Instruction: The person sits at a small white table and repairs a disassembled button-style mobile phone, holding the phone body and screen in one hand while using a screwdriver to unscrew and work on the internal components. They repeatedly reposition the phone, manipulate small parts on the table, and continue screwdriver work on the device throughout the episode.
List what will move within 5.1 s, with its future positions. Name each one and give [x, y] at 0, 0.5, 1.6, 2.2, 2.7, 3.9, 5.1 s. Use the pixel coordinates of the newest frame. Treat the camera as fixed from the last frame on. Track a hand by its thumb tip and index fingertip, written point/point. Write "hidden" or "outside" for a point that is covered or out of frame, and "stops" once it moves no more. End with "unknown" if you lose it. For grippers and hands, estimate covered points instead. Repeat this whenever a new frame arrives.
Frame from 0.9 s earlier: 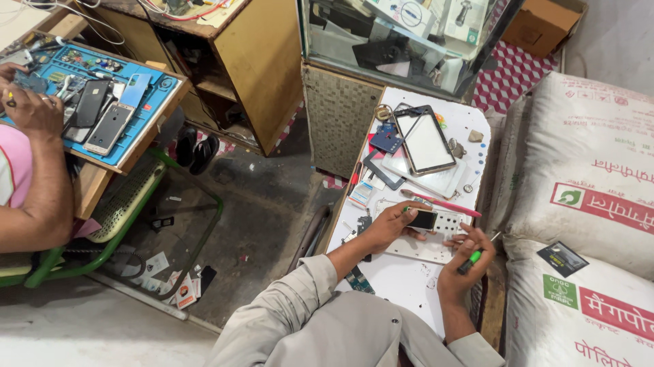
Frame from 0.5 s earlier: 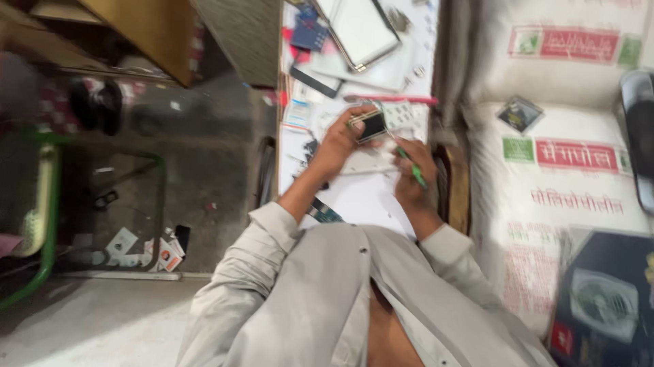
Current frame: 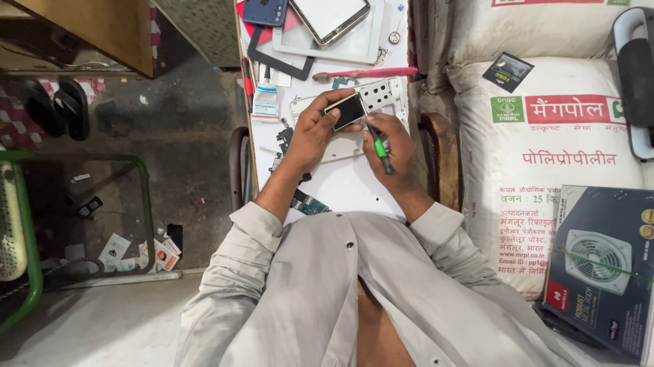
green-handled screwdriver: [378, 145] [392, 146] [394, 138] [413, 138] [405, 129] [371, 162] [391, 153]
left hand: [338, 109]/[351, 93] [332, 104]/[347, 95] [333, 95]/[346, 93] [349, 108]/[345, 88] [347, 112]/[337, 79] [344, 103]/[347, 77] [343, 105]/[347, 79]
right hand: [369, 132]/[371, 117] [378, 128]/[378, 123] [378, 120]/[376, 120] [401, 121]/[404, 98] [384, 116]/[387, 104] [365, 158]/[354, 132] [371, 130]/[367, 128]

